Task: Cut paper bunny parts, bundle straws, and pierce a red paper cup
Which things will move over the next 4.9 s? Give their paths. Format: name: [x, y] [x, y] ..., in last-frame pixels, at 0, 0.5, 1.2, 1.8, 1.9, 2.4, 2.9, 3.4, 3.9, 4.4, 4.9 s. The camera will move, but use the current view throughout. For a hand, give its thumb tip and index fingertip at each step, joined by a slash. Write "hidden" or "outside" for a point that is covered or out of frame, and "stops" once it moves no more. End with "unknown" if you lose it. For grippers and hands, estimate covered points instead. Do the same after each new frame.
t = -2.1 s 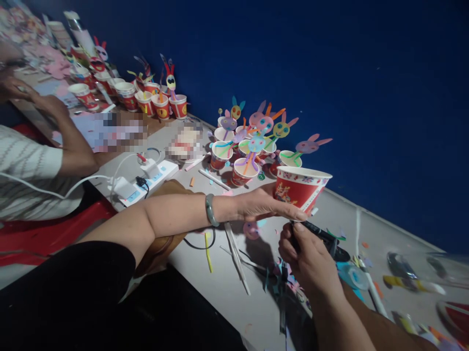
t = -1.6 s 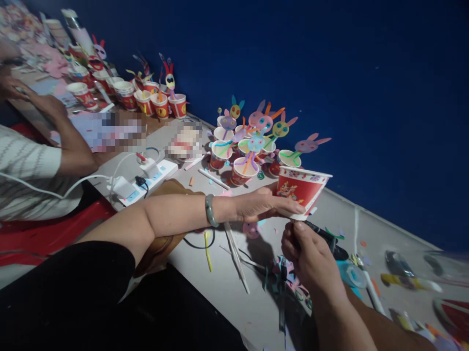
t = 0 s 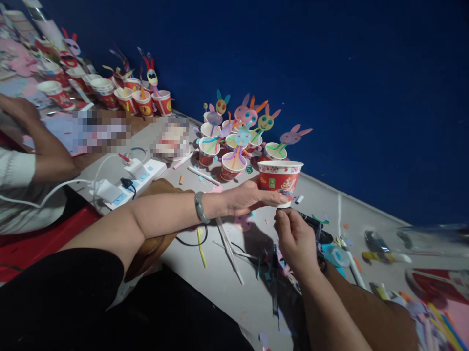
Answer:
left hand: [293, 200]/[289, 191] [295, 195]/[288, 189] [284, 174]/[292, 191] [282, 177]/[293, 189] [282, 177]/[293, 190] [295, 183]/[293, 194] [285, 177]/[289, 189] [284, 173]/[293, 194] [290, 178]/[292, 193] [288, 174]/[291, 193] [288, 172]/[294, 195]
right hand: [277, 209]/[278, 222] [277, 210]/[282, 219] [287, 208]/[278, 227] [288, 206]/[280, 227] [288, 206]/[280, 226] [285, 207]/[275, 225] [279, 212]/[278, 218] [282, 214]/[279, 230] stops

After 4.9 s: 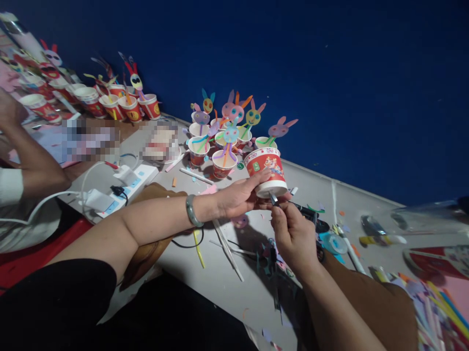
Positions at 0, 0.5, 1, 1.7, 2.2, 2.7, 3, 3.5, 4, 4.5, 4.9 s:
red paper cup: [267, 172] [268, 173] [267, 172] [265, 170] [259, 160] [268, 172] stops
small black snips: [274, 201] [274, 202] [274, 202] [273, 201] [277, 203] [276, 209] [277, 210] [278, 210] [275, 205] [274, 203] [272, 202]
left hand: [275, 165]/[283, 186] [276, 165]/[284, 189] [275, 164]/[283, 187] [276, 165]/[280, 183] [267, 158]/[273, 174] [275, 166]/[283, 189] [276, 167]/[283, 188] [278, 168]/[284, 191] [276, 167]/[283, 190] [274, 167]/[282, 188] [274, 166]/[280, 187]
right hand: [273, 207]/[270, 216] [274, 208]/[274, 220] [274, 209]/[271, 209] [273, 206]/[274, 224] [279, 208]/[278, 231] [278, 206]/[276, 227] [279, 205]/[276, 225] [279, 204]/[274, 224] [278, 205]/[277, 228] [277, 205]/[277, 227] [274, 207]/[271, 219]

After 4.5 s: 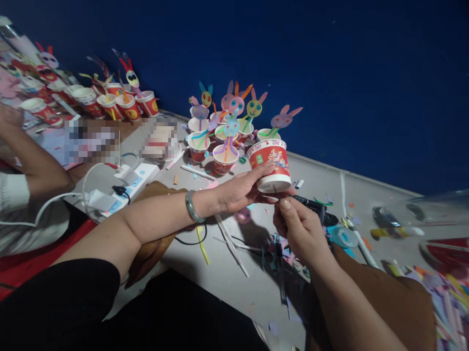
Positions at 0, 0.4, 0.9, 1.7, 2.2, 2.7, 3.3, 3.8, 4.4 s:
red paper cup: [270, 165] [270, 165] [266, 154] [281, 179] [280, 179] [278, 185] [272, 180] stops
small black snips: [278, 198] [276, 196] [284, 203] [312, 193] [306, 194] [306, 196] [310, 197] [287, 197] [285, 195]
left hand: [277, 159]/[287, 182] [277, 158]/[285, 180] [278, 159]/[276, 164] [281, 201]/[281, 175] [284, 190]/[273, 169] [280, 201]/[279, 167] [276, 202]/[270, 163] [272, 198]/[273, 156] [271, 200]/[275, 158]
right hand: [282, 199]/[282, 222] [278, 202]/[276, 215] [275, 206]/[285, 218] [283, 195]/[299, 203] [278, 196]/[291, 203] [272, 199]/[287, 204] [306, 194]/[294, 205] [287, 199]/[281, 219] [287, 198]/[280, 219]

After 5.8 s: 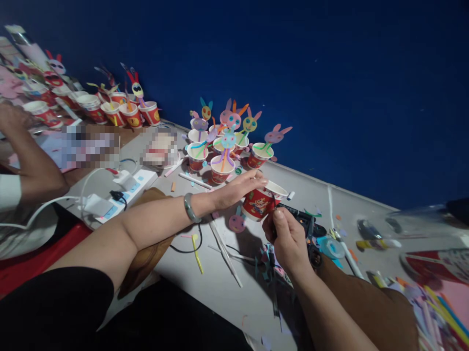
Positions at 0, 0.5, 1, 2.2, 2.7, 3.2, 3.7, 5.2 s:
red paper cup: [262, 200] [261, 199] [262, 199] [262, 200] [261, 188] [260, 186] [260, 190] [260, 186]
left hand: [269, 180]/[261, 186] [269, 180]/[264, 186] [270, 187]/[262, 192] [273, 188]/[264, 192] [268, 195]/[262, 195] [266, 195]/[260, 197] [264, 196]/[260, 194] [261, 196]/[260, 197]
right hand: [276, 209]/[270, 229] [275, 208]/[268, 227] [275, 207]/[267, 225] [277, 209]/[269, 225] [273, 207]/[272, 222] [270, 211]/[275, 217] [270, 209]/[271, 219] [268, 210]/[270, 219]

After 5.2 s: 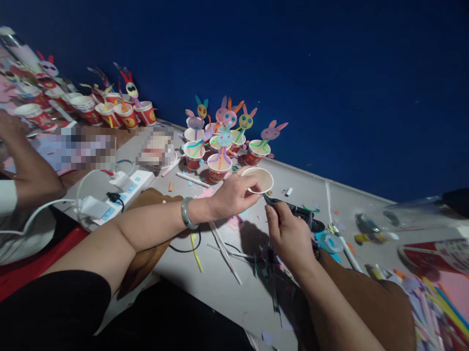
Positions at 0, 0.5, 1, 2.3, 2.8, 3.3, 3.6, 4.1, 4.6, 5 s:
red paper cup: [256, 183] [256, 183] [257, 184] [258, 183] [263, 183] [261, 183] [263, 182] [259, 179] [264, 187] [269, 197]
small black snips: [268, 201] [269, 200] [269, 201] [270, 208] [280, 207] [277, 201] [279, 210] [273, 199] [302, 203] [307, 201]
left hand: [258, 193]/[257, 195] [258, 192]/[256, 196] [258, 193]/[257, 197] [262, 193]/[260, 195] [275, 201]/[265, 167] [268, 202]/[259, 172] [271, 202]/[261, 168] [269, 199]/[257, 170] [274, 204]/[266, 180] [274, 217]/[269, 191]
right hand: [266, 207]/[268, 216] [266, 206]/[270, 214] [264, 204]/[267, 216] [269, 199]/[266, 216] [280, 199]/[274, 217] [271, 205]/[278, 215] [277, 200]/[272, 219] [272, 205]/[272, 219] [281, 203]/[291, 210] [287, 199]/[289, 191]

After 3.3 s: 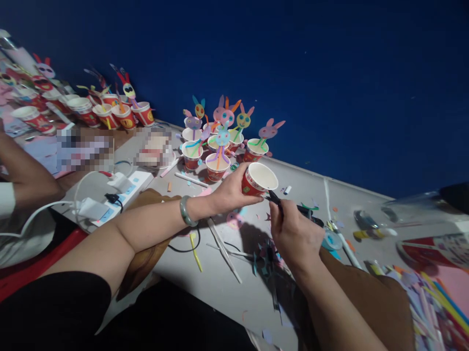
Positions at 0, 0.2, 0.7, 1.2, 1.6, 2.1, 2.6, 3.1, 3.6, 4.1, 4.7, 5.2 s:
red paper cup: [259, 181] [260, 181] [256, 178] [262, 186] [267, 195] [265, 198] [263, 192] [263, 194] [264, 196] [260, 190] [264, 197] [263, 185]
small black snips: [275, 199] [277, 208] [271, 197] [300, 200] [304, 199] [306, 197] [306, 195] [299, 194] [299, 193] [305, 195] [297, 201] [279, 197]
left hand: [266, 201]/[257, 171] [269, 200]/[259, 167] [266, 197]/[254, 168] [271, 202]/[263, 178] [272, 215]/[266, 190] [267, 224]/[268, 195] [268, 215]/[265, 188] [268, 222]/[267, 191] [272, 224]/[267, 190] [268, 215]/[265, 184] [270, 223]/[270, 194] [267, 203]/[260, 175]
right hand: [269, 204]/[276, 213] [275, 198]/[270, 217] [269, 203]/[270, 217] [279, 201]/[289, 208] [285, 197]/[287, 190] [287, 195]/[284, 197] [289, 194]/[289, 185] [284, 194]/[281, 190] [283, 194]/[281, 189] [288, 196]/[292, 194] [278, 199]/[278, 199] [276, 205]/[272, 204]

